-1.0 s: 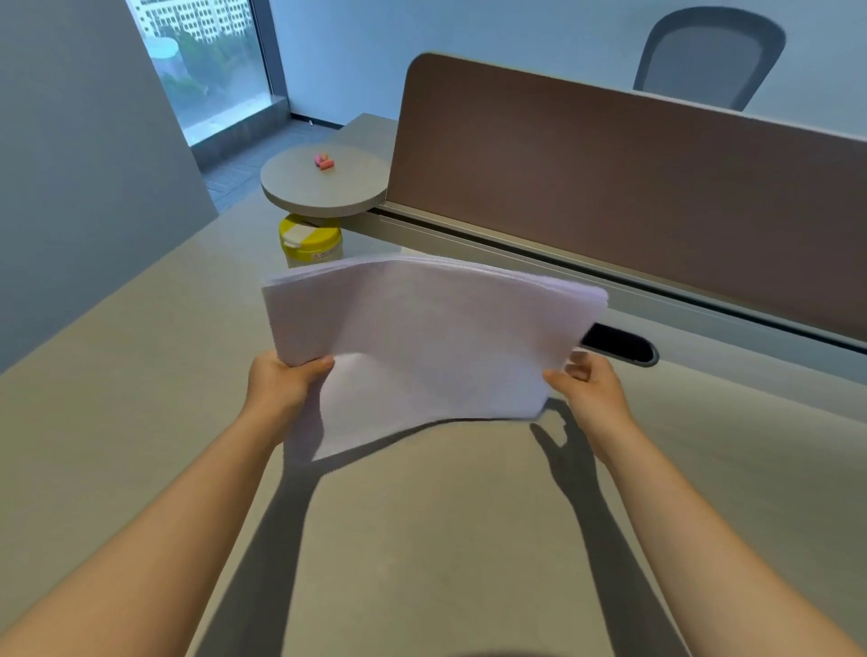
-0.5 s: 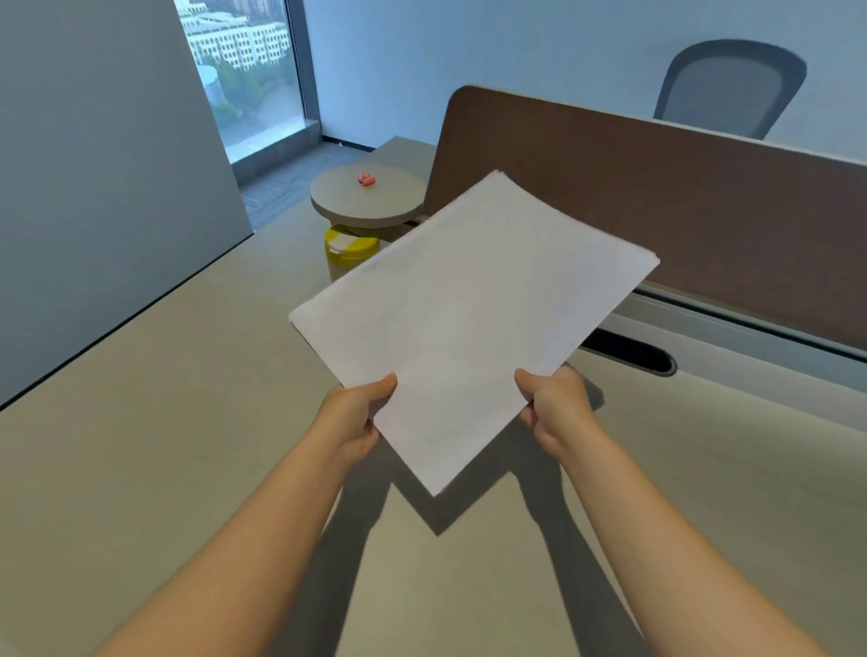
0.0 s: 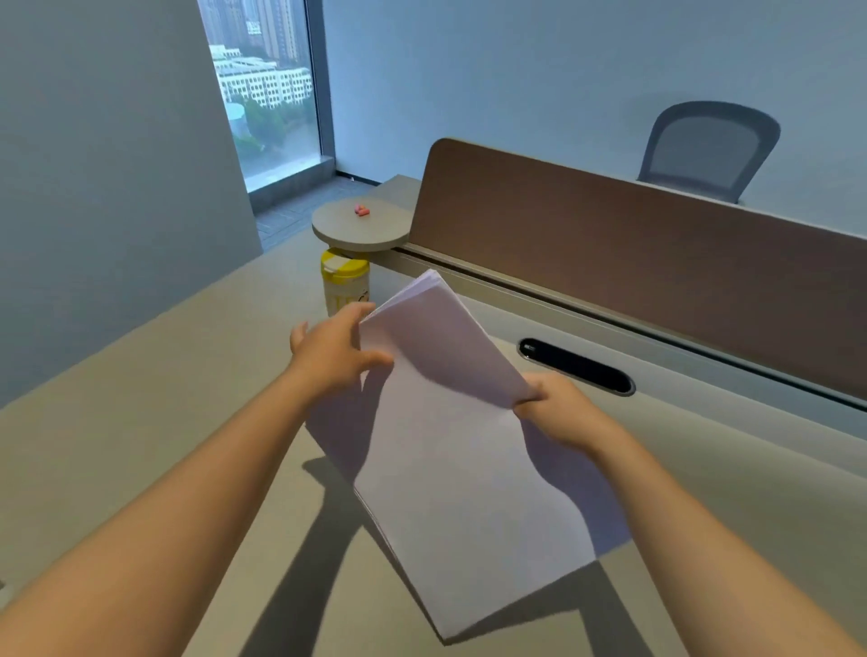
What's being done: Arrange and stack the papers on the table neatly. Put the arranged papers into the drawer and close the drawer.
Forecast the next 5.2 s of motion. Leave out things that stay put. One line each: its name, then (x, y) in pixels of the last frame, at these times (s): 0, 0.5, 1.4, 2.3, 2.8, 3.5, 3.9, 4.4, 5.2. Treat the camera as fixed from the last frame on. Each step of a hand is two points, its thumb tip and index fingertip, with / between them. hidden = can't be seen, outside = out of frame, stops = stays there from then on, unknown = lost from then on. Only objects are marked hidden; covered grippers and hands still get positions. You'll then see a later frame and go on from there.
stack of white papers: (458, 461) (380, 463) (302, 451) (272, 463) outside outside outside (25, 653) outside
left hand: (388, 349)/(374, 302) (257, 466)/(262, 448) (174, 531)/(143, 499) (107, 553)/(107, 532) outside outside outside outside outside
right hand: (525, 409)/(521, 409) (520, 435)/(514, 422) (399, 442)/(396, 422) (390, 424)/(377, 422) (120, 500)/(69, 509) (42, 564)/(48, 533) (27, 559)/(32, 522) (20, 565)/(29, 524) (35, 566)/(29, 529)

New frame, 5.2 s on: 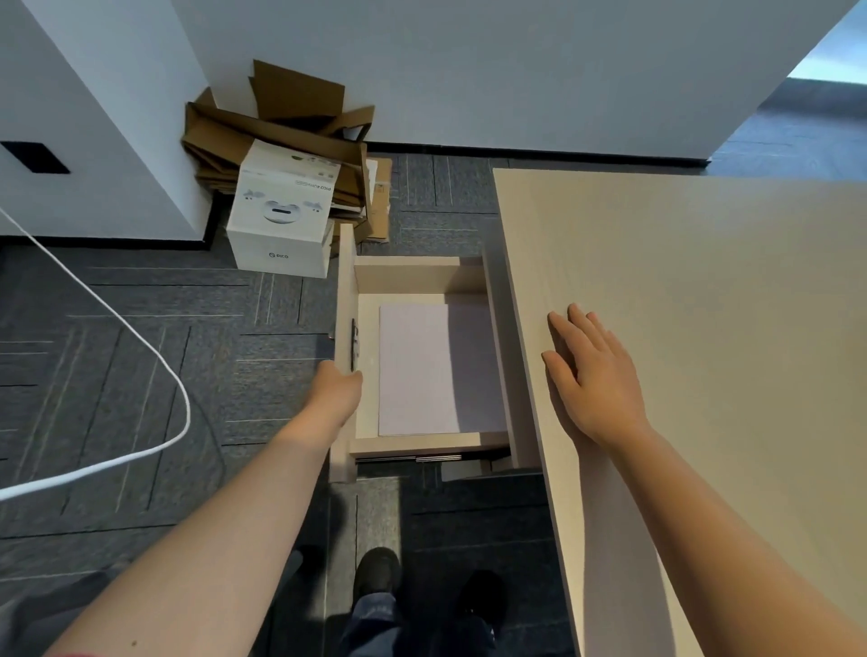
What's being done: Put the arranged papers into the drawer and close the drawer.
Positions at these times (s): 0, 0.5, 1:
light wooden desk drawer: (417, 355) (505, 348) (527, 341)
left hand: (363, 371)/(348, 375) (469, 365)/(468, 365) (492, 364)/(500, 373)

